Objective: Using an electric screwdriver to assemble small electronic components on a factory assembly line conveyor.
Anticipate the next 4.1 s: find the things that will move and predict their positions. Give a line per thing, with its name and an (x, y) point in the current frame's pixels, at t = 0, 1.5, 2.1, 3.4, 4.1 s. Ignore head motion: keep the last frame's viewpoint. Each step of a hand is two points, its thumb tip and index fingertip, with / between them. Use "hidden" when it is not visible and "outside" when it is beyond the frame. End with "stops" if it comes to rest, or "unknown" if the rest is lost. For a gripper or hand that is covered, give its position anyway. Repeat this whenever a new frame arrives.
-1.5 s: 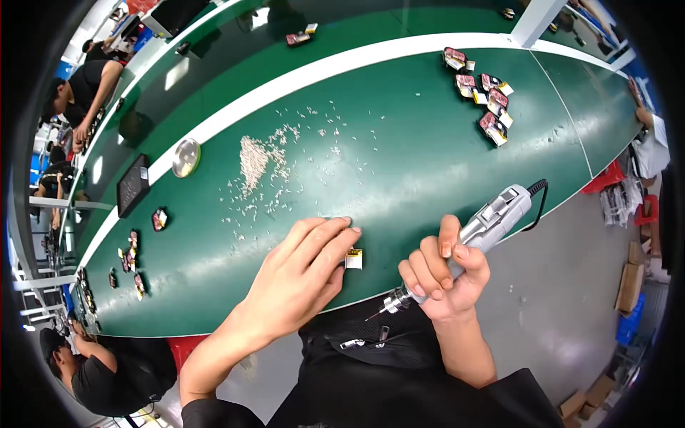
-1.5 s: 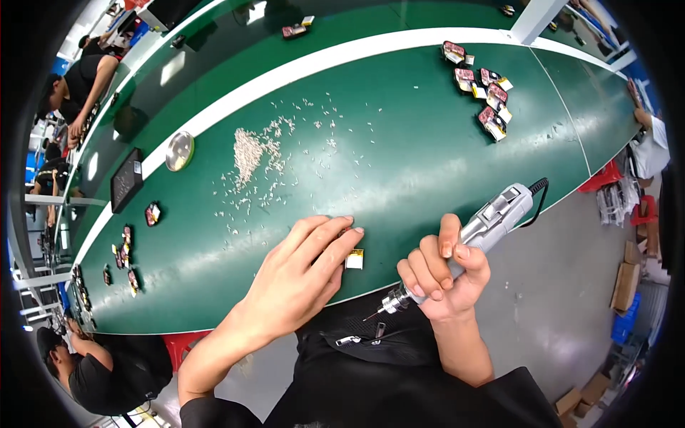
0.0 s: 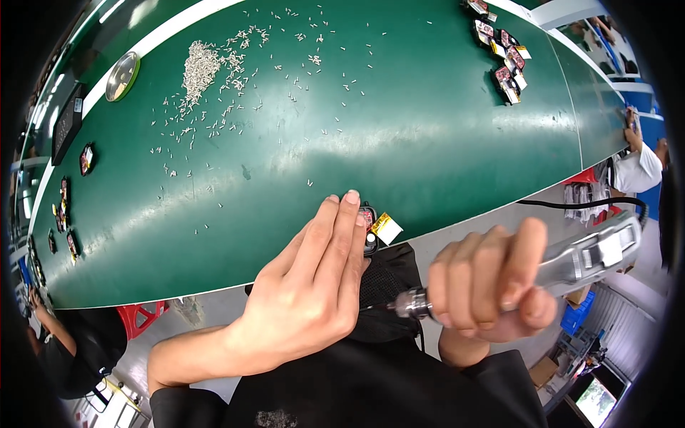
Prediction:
silver electric screwdriver: (535, 274) (543, 218) (489, 201) (513, 209) (493, 255)
small black electronic module with battery: (371, 227) (349, 242) (68, 204) stops
left hand: (335, 262)/(346, 219) (317, 260)/(335, 228) (135, 175)/(125, 156) (257, 249)/(262, 259) (298, 289)/(309, 300)
right hand: (530, 292)/(508, 284) (524, 262)/(517, 240) (480, 212)/(467, 214) (536, 198)/(519, 207) (578, 247)/(557, 240)

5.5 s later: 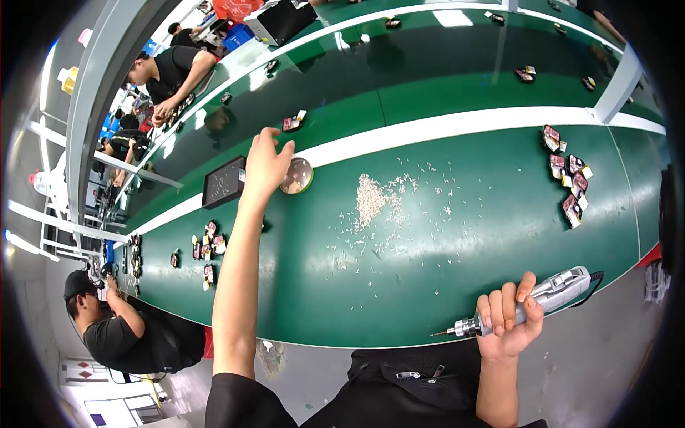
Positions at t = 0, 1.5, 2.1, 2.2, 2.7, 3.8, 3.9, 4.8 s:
silver electric screwdriver: (529, 303) (530, 325) (498, 337) (493, 337) (497, 336) (519, 309) (520, 311) (557, 303)
small black electronic module with battery: (292, 122) (449, 320) (453, 311) (455, 314) (457, 317) (458, 321) (458, 321) (292, 276)
tiny silver screw: (431, 335) (433, 379) (413, 383) hidden hidden hidden hidden hidden
left hand: (295, 143)/(282, 133) (415, 327)/(440, 301) (435, 312)/(448, 300) (433, 318)/(448, 304) (432, 334)/(446, 309) (433, 337)/(442, 317) (433, 338)/(442, 318) (305, 292)/(290, 266)
right hand: (535, 295)/(525, 298) (521, 331)/(512, 336) (478, 349)/(471, 351) (468, 343)/(463, 344) (469, 346)/(466, 344) (522, 310)/(516, 309) (517, 311)/(514, 310) (565, 313)/(559, 309)

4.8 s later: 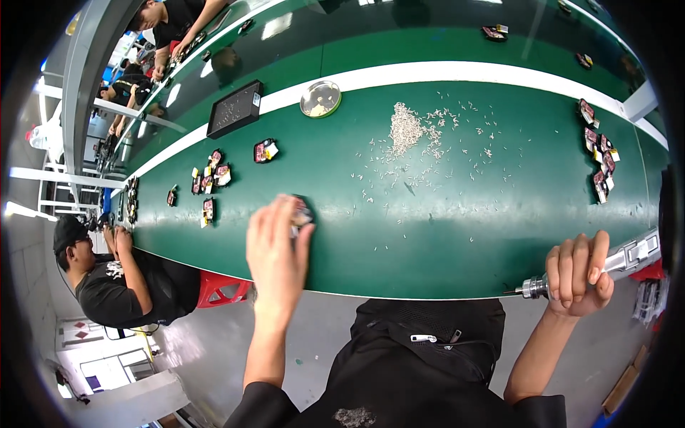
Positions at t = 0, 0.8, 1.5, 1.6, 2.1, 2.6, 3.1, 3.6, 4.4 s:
silver electric screwdriver: (594, 270) (566, 262) (572, 276) (578, 285) (577, 294) (579, 293) (579, 276) (570, 264) (573, 257)
small black electronic module with battery: (300, 215) (226, 200) stops
small black electronic module with battery: (493, 33) (493, 33) (493, 33) (493, 33) (493, 33) (493, 33) (493, 33) (493, 33) (519, 68)
tiny silver screw: hidden hidden (439, 268) (453, 286) (468, 306) (488, 299) (490, 287) (477, 285) (490, 289)
left hand: (313, 234)/(300, 202) (343, 179)/(343, 175) (430, 269)/(437, 264) (444, 283)/(449, 280) (464, 299)/(466, 310) (468, 297)/(467, 299) (447, 262)/(456, 243) (400, 65)/(394, 57) (446, 96)/(463, 65)
right hand: (602, 281)/(593, 277) (567, 257)/(559, 261) (585, 262)/(575, 265) (600, 272)/(590, 273) (610, 277)/(601, 278) (606, 283)/(596, 283) (602, 253)/(596, 252) (573, 251)/(566, 253) (566, 255)/(559, 256)

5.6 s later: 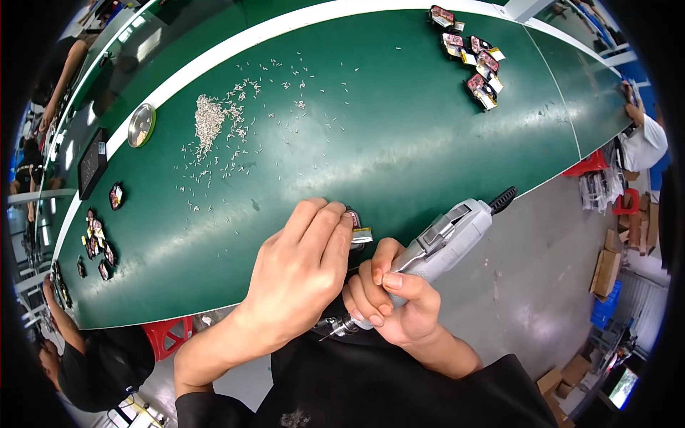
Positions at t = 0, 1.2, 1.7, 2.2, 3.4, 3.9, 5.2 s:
silver electric screwdriver: (420, 260) (471, 211) (456, 205) (439, 208) (479, 212) (466, 202) (463, 252)
small black electronic module with battery: (355, 228) (358, 252) (357, 252) (360, 253) (112, 232) stops
left hand: (334, 245)/(349, 218) (331, 272)/(340, 243) (333, 270)/(336, 244) (330, 277)/(345, 244) (150, 248)/(117, 231) (292, 221)/(302, 201) (316, 290)/(322, 292)
right hand: (391, 274)/(386, 278) (508, 193)/(473, 198) (495, 180)/(466, 190) (463, 191)/(441, 201) (502, 209)/(490, 213) (477, 185)/(465, 190) (531, 220)/(510, 220)

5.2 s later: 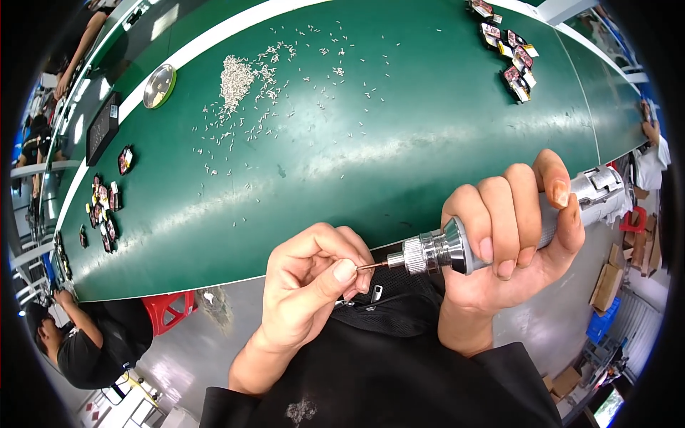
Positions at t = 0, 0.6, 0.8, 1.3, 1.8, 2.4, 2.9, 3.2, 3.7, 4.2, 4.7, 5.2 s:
silver electric screwdriver: (516, 229) (508, 215) (509, 213) (507, 195) (498, 180) (495, 172) (510, 202) (495, 227) (447, 249) (439, 248) (531, 206) (518, 194)
small black electronic module with battery: outside outside outside outside outside (202, 7) (365, 217) (372, 227) (371, 222) (376, 223) stops
tiny silver screw: (358, 267) (365, 262) (369, 260) (380, 239) (368, 227) (369, 227) (387, 274) (368, 292) (334, 322) hidden hidden hidden
left hand: (350, 265)/(354, 268) (358, 260)/(360, 263) (365, 261)/(362, 263) (386, 248)/(380, 239) (211, 52)/(208, 39) (205, 17)/outside (328, 214)/(364, 172) (335, 241)/(364, 206) (342, 237)/(364, 207) (350, 249)/(360, 217) (340, 255)/(361, 219) (344, 254)/(364, 219)
right hand: (579, 203)/(563, 199) (566, 184)/(550, 182) (567, 185)/(550, 181) (550, 165)/(537, 167) (506, 164)/(495, 167) (487, 166)/(479, 166) (508, 197)/(499, 201) (496, 220)/(485, 230) (432, 263)/(420, 269) (412, 248)/(401, 250) (543, 190)/(522, 185) unknown

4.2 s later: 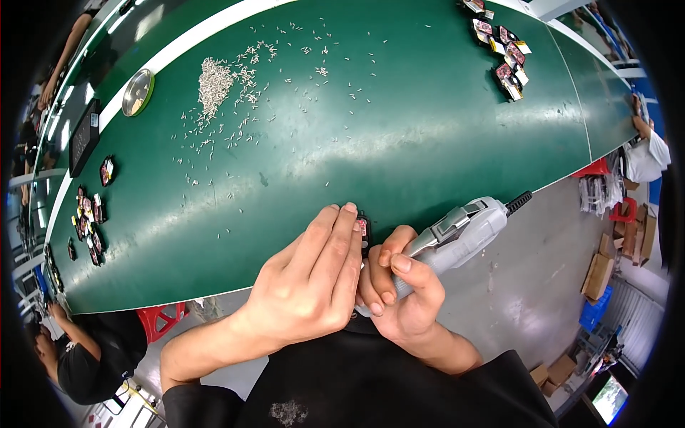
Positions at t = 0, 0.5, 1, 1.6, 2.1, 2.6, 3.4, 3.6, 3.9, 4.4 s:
silver electric screwdriver: (428, 255) (527, 219) (514, 209) (491, 193) (539, 195) (484, 176) (495, 185) (493, 185) (489, 202) (487, 214)
small black electronic module with battery: (363, 232) (361, 234) (361, 235) (361, 237) (245, 226) (101, 240) stops
left hand: (337, 257)/(345, 225) (328, 263)/(347, 227) (331, 262)/(350, 227) (334, 263)/(348, 228) (244, 245)/(237, 209) (206, 214)/(192, 187) (298, 185)/(304, 180) (260, 214)/(252, 219) (272, 259)/(284, 280) (301, 283)/(326, 303)
right hand: (401, 256)/(389, 257) (540, 202)/(517, 196) unknown

